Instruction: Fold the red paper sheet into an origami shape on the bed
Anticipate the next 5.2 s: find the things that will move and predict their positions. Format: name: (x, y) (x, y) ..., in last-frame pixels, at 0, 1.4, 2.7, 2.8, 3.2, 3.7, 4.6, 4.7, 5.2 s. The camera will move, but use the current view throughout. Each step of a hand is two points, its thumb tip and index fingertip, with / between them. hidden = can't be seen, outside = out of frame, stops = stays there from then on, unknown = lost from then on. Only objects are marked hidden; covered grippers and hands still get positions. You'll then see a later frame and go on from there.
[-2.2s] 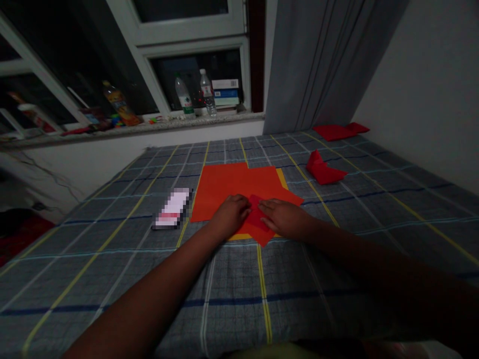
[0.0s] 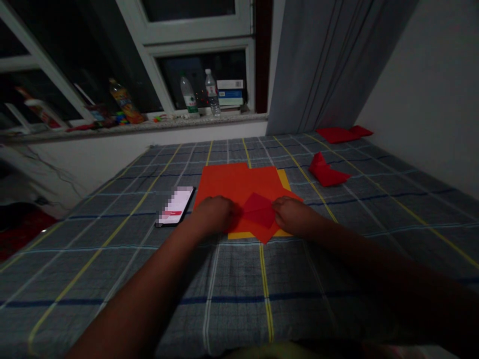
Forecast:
red origami paper: (259, 210) (259, 206) (258, 208) (258, 208) (257, 209) (259, 204) (256, 208) (256, 207) (260, 201)
right hand: (276, 218)/(271, 215) (273, 202)/(270, 199) (272, 213)/(269, 201) (274, 214)/(268, 198) (275, 214)/(271, 203) (276, 196)/(273, 193) (272, 204)/(270, 201) (273, 208)/(270, 204) (275, 202)/(274, 205)

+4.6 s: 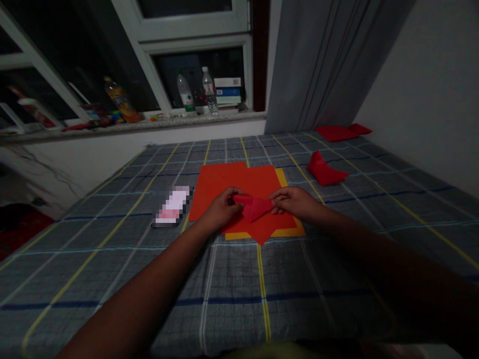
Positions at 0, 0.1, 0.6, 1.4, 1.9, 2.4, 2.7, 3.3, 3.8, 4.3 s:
red origami paper: (254, 207) (254, 207) (258, 200) (258, 203) (256, 201) (258, 202) (258, 206) (264, 209) (264, 211) (261, 200)
left hand: (245, 207)/(243, 196) (244, 206)/(243, 197) (246, 210)/(250, 202) (256, 213)/(254, 212) (241, 207)/(239, 210) (255, 215)/(258, 212) (251, 219)/(256, 216) (249, 223)/(256, 218) (257, 221)/(258, 213) (258, 208)/(259, 196)
right hand: (270, 204)/(268, 201) (271, 207)/(268, 203) (273, 202)/(272, 204) (262, 211)/(263, 211) (269, 206)/(268, 207) (263, 212)/(262, 212) (268, 220)/(259, 218) (283, 218)/(288, 220) (275, 216)/(270, 209) (267, 206)/(267, 190)

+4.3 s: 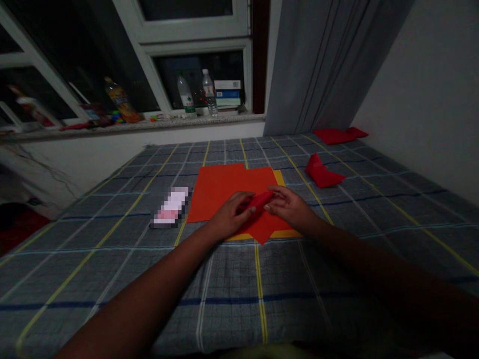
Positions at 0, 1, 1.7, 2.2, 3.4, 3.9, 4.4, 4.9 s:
red origami paper: (260, 201) (259, 207) (263, 207) (263, 209) (260, 209) (258, 205) (259, 210) (262, 214)
left hand: (256, 210)/(258, 198) (264, 219)/(258, 216) (260, 215)/(255, 199) (258, 214)/(255, 199) (252, 208)/(255, 205) (258, 215)/(253, 200) (260, 221)/(259, 201) (254, 205)/(249, 192)
right hand: (265, 208)/(265, 191) (260, 215)/(261, 199) (265, 212)/(259, 203) (266, 212)/(260, 207) (266, 204)/(263, 203) (261, 217)/(265, 190) (262, 211)/(262, 205) (267, 201)/(270, 208)

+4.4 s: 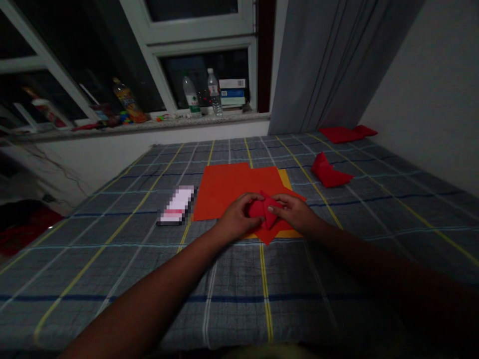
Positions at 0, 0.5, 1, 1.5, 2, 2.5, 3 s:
red origami paper: (264, 209) (267, 213) (259, 196) (265, 206) (265, 210) (262, 209) (261, 206)
left hand: (264, 220)/(264, 200) (259, 204)/(254, 191) (232, 189)/(227, 183) (247, 207)/(260, 194) (261, 226)/(261, 205) (262, 231)/(261, 206) (265, 234)/(263, 212)
right hand: (267, 210)/(267, 204) (272, 200)/(275, 207) (284, 190)/(287, 191) (284, 202)/(278, 196) (275, 206)/(268, 191) (267, 240)/(263, 212) (264, 239)/(261, 210)

